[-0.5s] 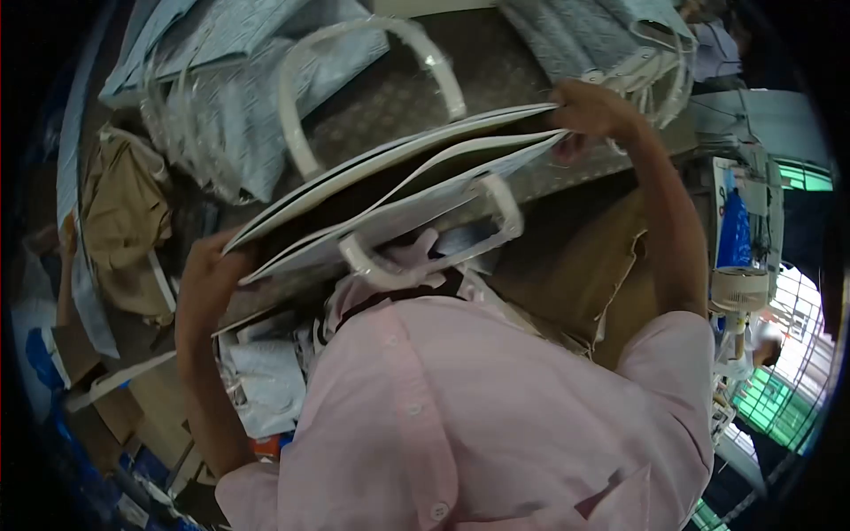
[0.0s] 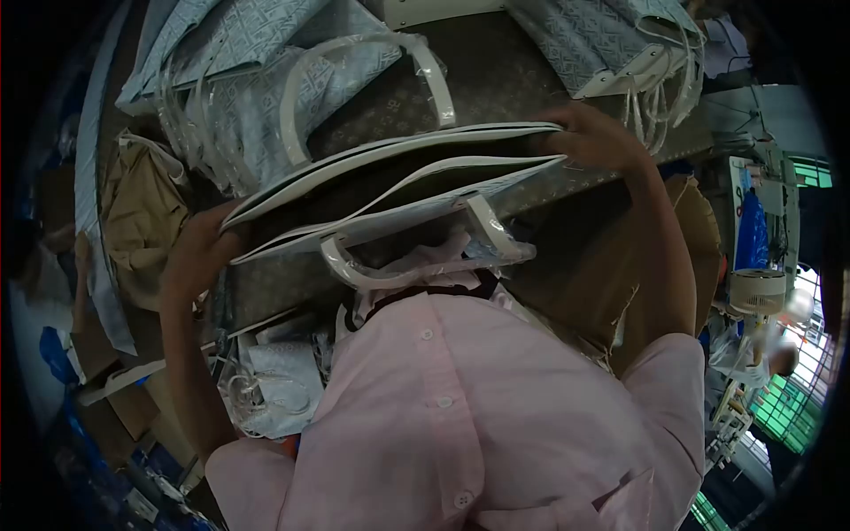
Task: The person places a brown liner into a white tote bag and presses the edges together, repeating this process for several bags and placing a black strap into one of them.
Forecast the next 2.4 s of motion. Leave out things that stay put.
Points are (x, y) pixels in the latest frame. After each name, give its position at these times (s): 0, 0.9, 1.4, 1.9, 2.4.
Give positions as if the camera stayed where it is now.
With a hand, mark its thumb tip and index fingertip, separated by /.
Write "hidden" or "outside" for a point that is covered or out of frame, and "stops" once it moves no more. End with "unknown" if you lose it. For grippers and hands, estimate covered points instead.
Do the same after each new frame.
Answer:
white tote bag with brown liner: (396, 189) (382, 185) (395, 187) (401, 189) (375, 187)
left hand: (237, 236)/(255, 200) (236, 215)/(272, 174) (244, 218)/(279, 179) (239, 221)/(272, 177) (227, 218)/(244, 184)
right hand: (542, 139)/(533, 134) (554, 140)/(546, 123) (542, 127)/(552, 118) (546, 124)/(556, 116) (558, 129)/(546, 116)

